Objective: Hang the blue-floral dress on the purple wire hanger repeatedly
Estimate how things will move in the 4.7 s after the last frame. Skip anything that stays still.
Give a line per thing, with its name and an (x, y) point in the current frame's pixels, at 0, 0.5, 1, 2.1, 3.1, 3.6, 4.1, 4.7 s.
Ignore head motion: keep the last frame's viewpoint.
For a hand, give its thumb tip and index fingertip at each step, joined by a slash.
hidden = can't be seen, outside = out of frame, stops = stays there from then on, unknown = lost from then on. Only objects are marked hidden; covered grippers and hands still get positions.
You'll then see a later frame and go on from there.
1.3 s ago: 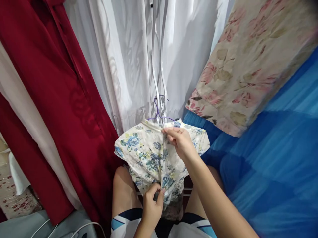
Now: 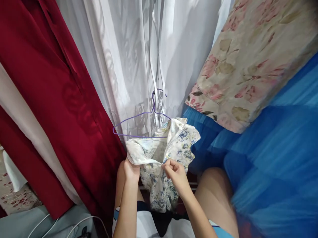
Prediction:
white dress with blue floral print: (163, 162) (176, 193) (194, 165) (165, 160) (135, 183) (112, 201) (167, 155) (169, 167)
purple wire hanger: (153, 123) (153, 123) (153, 123) (153, 123) (143, 149) (138, 161) (188, 119) (168, 128)
right hand: (162, 165)/(168, 173) (173, 178)/(167, 170) (203, 129)/(203, 131) (202, 132)/(185, 129) (204, 197)/(179, 155) (172, 169)/(172, 140) (212, 140)/(219, 135) (205, 147)/(207, 127)

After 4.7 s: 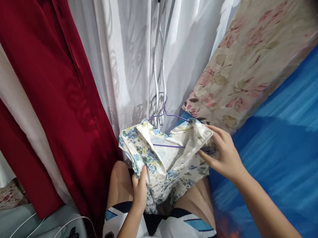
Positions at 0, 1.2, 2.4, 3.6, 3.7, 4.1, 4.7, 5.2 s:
white dress with blue floral print: (165, 165) (166, 159) (167, 159) (170, 159) (170, 158) (174, 165) (178, 204) (172, 192)
left hand: (142, 166)/(140, 162) (156, 184)/(151, 174) (165, 136)/(169, 138) (135, 144)/(137, 145) (141, 149)/(141, 151) (160, 151)/(160, 154) (158, 193)/(152, 203) (139, 176)/(139, 181)
right hand: (198, 147)/(202, 129) (166, 180)/(169, 191) (169, 138)/(172, 145) (183, 165)/(184, 172) (184, 169)/(185, 179) (175, 176)/(180, 166) (185, 198)/(176, 188) (184, 164)/(180, 163)

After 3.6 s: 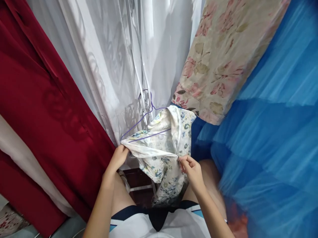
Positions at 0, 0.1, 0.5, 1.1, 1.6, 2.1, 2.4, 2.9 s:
white dress with blue floral print: (166, 155) (166, 154) (171, 161) (178, 199) (170, 190) (151, 162) (151, 161) (152, 165)
left hand: (130, 147)/(132, 147) (136, 151)/(137, 153) (154, 151)/(155, 153) (159, 192)/(154, 203) (136, 179)/(138, 183) (113, 141)/(119, 137) (106, 140)/(113, 132) (128, 124)/(129, 115)
right hand: (179, 159)/(181, 166) (181, 163)/(184, 172) (174, 171)/(178, 160) (183, 193)/(174, 184) (178, 159)/(174, 158) (169, 133)/(166, 133) (169, 138)/(168, 140) (172, 141)/(168, 137)

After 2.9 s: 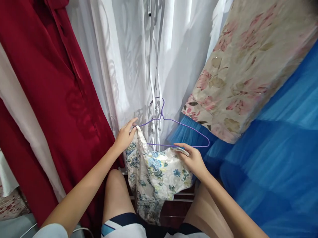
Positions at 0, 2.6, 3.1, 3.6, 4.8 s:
purple wire hanger: (164, 132) hidden hidden (147, 146) (147, 146)
right hand: (178, 153)/(174, 148) outside/(175, 236) unknown

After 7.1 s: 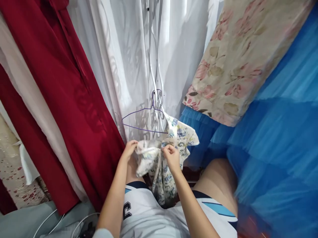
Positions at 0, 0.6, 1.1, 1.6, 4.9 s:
white dress with blue floral print: (165, 157) (160, 182) (180, 188) (180, 156) (125, 190)
left hand: (137, 144)/(136, 144) (156, 155)/(156, 155) (172, 183)/(171, 187) (150, 162)/(143, 169) unknown
right hand: (162, 148)/(165, 153) (163, 157)/(160, 170) (188, 172)/(184, 169) (195, 116)/(196, 121) (176, 160)/(171, 133)

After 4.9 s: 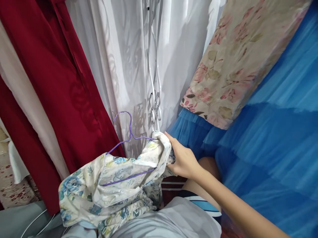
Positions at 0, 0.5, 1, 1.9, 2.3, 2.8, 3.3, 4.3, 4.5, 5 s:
white dress with blue floral print: (117, 192) (128, 186) (157, 154) (159, 159) (156, 156) (162, 154) (158, 152) (158, 149) (163, 155) (174, 160)
purple wire hanger: hidden (148, 156) (161, 114) (161, 121) stops
right hand: (170, 162)/(166, 134) (177, 166)/(171, 145) (185, 132)/(183, 112) (181, 154)/(178, 149) (157, 163)/(157, 169) (163, 175)/(164, 179) (167, 117)/(166, 122) (157, 142)/(159, 146) (161, 145)/(162, 149) (171, 161)/(170, 156)

